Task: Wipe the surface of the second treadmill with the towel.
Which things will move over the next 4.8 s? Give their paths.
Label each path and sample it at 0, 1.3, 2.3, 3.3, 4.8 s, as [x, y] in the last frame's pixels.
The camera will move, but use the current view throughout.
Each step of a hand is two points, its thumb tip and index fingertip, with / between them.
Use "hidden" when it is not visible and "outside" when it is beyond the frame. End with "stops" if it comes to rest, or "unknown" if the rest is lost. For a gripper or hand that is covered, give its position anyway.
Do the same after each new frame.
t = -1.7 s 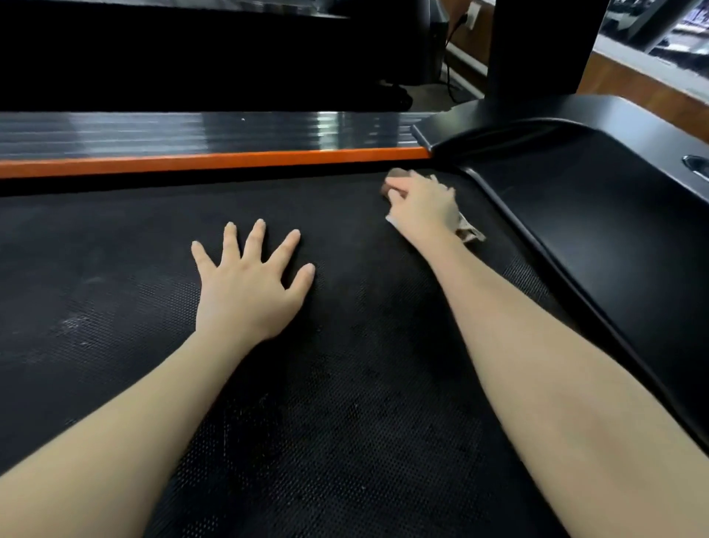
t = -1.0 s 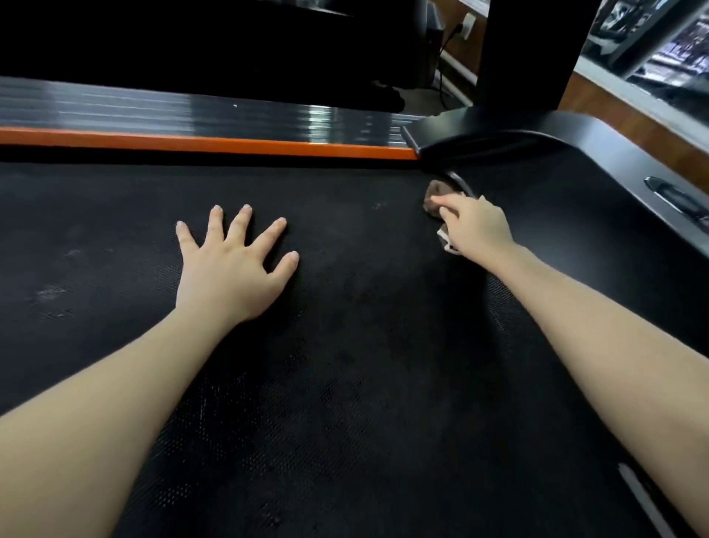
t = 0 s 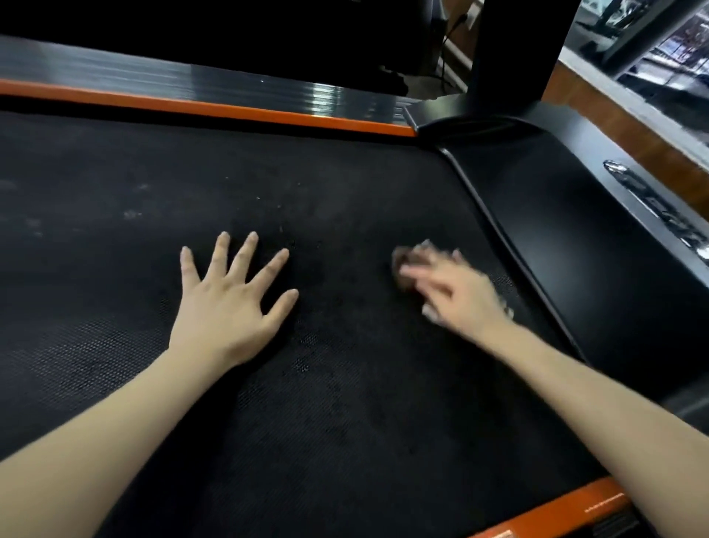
brown towel with white trim: [432, 282] [385, 180] [351, 159] [393, 332] [509, 426]
left hand: [295, 291]/[284, 245] [250, 217]/[238, 185] [252, 221]/[239, 187] [248, 223]/[232, 191] [299, 359]/[287, 304]
right hand: [416, 279]/[402, 261] [371, 175]/[366, 157] [332, 153]/[328, 138] [371, 345]/[351, 324] [504, 424]/[477, 371]

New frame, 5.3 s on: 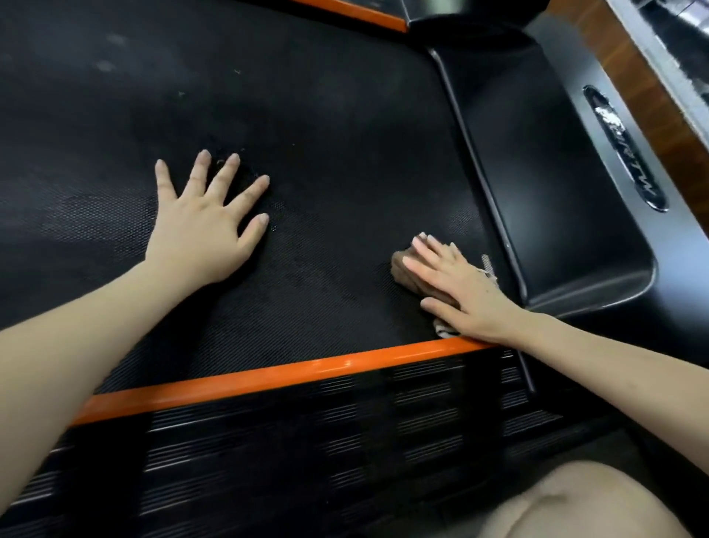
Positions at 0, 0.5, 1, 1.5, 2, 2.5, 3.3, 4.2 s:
brown towel with white trim: [430, 284] [365, 298] [248, 298] [228, 240] [291, 113] [281, 83] [251, 55] [241, 47]
left hand: [267, 215]/[260, 176] [206, 217]/[215, 177] [121, 133]/[118, 97] [125, 135]/[121, 96] [128, 121]/[125, 84] [134, 80]/[123, 42] stops
right hand: [417, 299]/[403, 253] [357, 309]/[328, 296] [240, 321]/[204, 309] [220, 255]/[185, 233] [274, 97]/[262, 76] [258, 52]/[250, 34] [227, 47]/[220, 27] [216, 27]/[207, 13]

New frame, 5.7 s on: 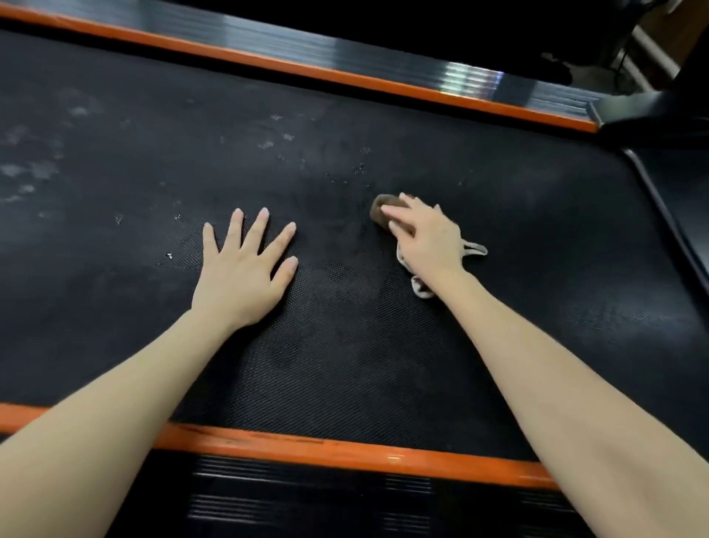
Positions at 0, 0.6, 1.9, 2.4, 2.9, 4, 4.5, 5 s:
brown towel with white trim: [409, 235] [381, 380] [392, 236] [364, 293] [366, 186] [429, 173] [378, 137] [352, 182]
left hand: [293, 258]/[289, 221] [294, 260]/[289, 222] [291, 203]/[289, 179] [298, 190]/[296, 162] [298, 189]/[296, 162] [275, 159]/[268, 132] [270, 152]/[262, 125] [268, 154]/[261, 126]
right hand: [393, 222]/[385, 206] [362, 395]/[344, 377] [369, 221]/[364, 207] [332, 279]/[327, 269] [344, 173]/[343, 163] [418, 154]/[413, 143] [341, 117]/[353, 107] [333, 167]/[324, 156]

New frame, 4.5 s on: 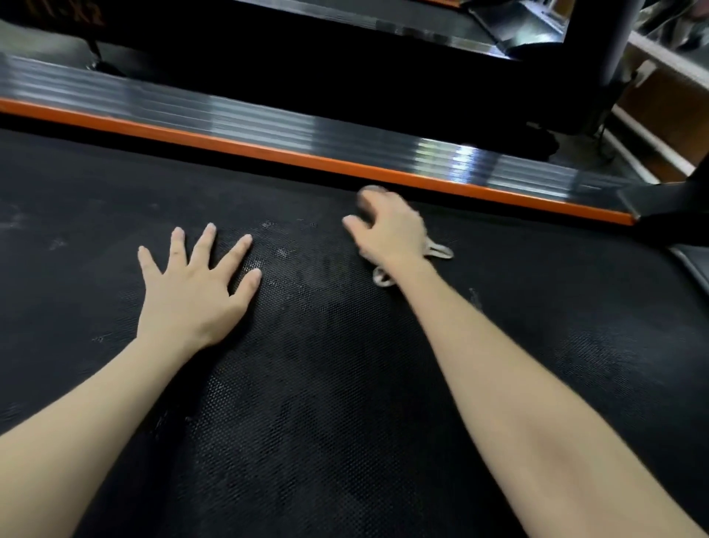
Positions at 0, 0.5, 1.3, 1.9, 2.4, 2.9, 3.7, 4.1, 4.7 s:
brown towel with white trim: [390, 233] [363, 298] [460, 418] [477, 318] [463, 464] [448, 495] outside [345, 363] [502, 351]
left hand: [258, 270]/[248, 231] [255, 272]/[246, 232] [257, 270]/[245, 234] [256, 270]/[244, 233] [253, 268]/[238, 225] [157, 473]/[176, 387] [148, 483]/[174, 383] [146, 489]/[174, 385] [165, 465]/[175, 394]
right hand: [348, 215]/[360, 199] [343, 290]/[329, 271] [546, 329]/[525, 311] [450, 297]/[448, 272] [428, 456]/[416, 409] [402, 479]/[397, 428] outside/[398, 481] [310, 373]/[315, 330] [484, 346]/[493, 320]

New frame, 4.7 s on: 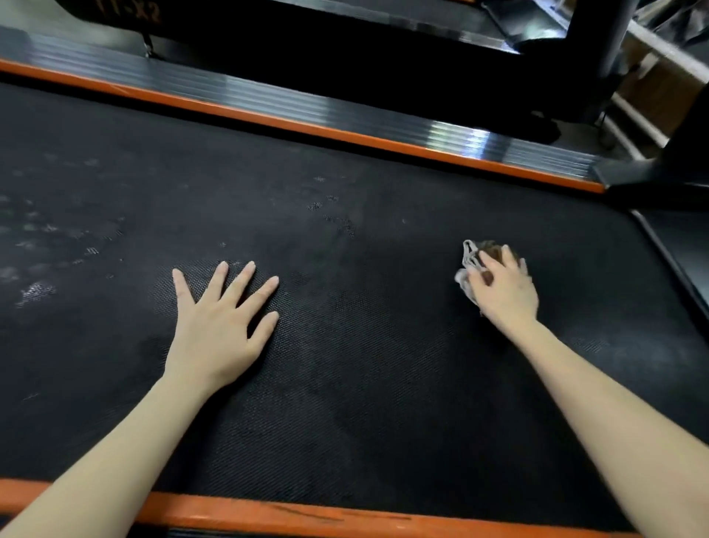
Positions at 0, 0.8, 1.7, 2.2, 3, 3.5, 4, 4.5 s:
brown towel with white trim: [490, 272] [360, 213] [429, 313] [428, 372] [362, 432] [383, 431] [243, 369] [261, 335]
left hand: [277, 313]/[272, 283] [273, 313]/[271, 283] [273, 314]/[271, 282] [272, 316]/[270, 276] [196, 301]/[199, 263] [226, 271]/[233, 238] [231, 240]/[232, 211] [231, 240]/[233, 212]
right hand: [477, 268]/[484, 253] [339, 220]/[340, 208] [431, 335]/[412, 313] [434, 393]/[413, 366] [364, 454]/[338, 435] [386, 461]/[357, 441] [241, 387]/[225, 374] [249, 364]/[237, 341]

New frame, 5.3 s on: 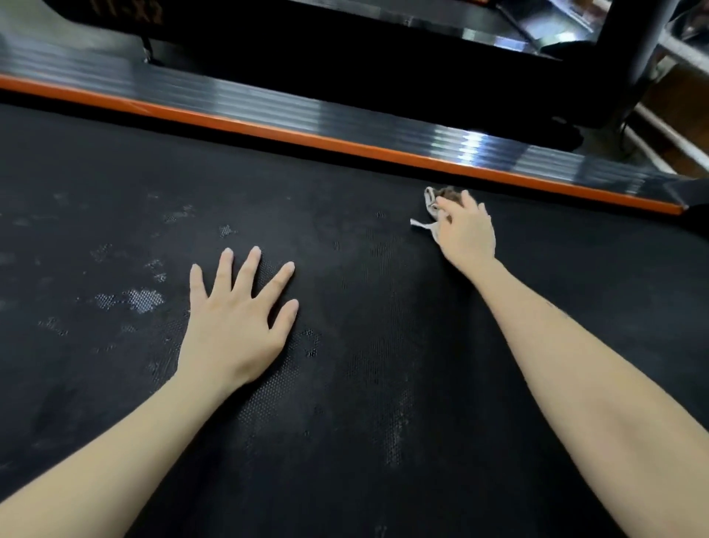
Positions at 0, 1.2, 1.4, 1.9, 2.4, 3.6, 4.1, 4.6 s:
brown towel with white trim: [448, 214] [418, 347] [399, 339] [407, 359] [386, 316] outside [302, 488] [352, 263]
left hand: [294, 300]/[288, 260] [293, 301]/[287, 262] [293, 302]/[287, 262] [291, 299]/[287, 260] [291, 299]/[285, 260] [210, 382]/[225, 332] [212, 310]/[218, 269] [241, 281]/[242, 242]
right hand: [443, 213]/[437, 199] [407, 354]/[410, 299] [352, 349]/[344, 297] [336, 400]/[358, 310] [352, 322]/[349, 296] outside/[428, 535] [235, 482]/[237, 413] [308, 273]/[314, 241]

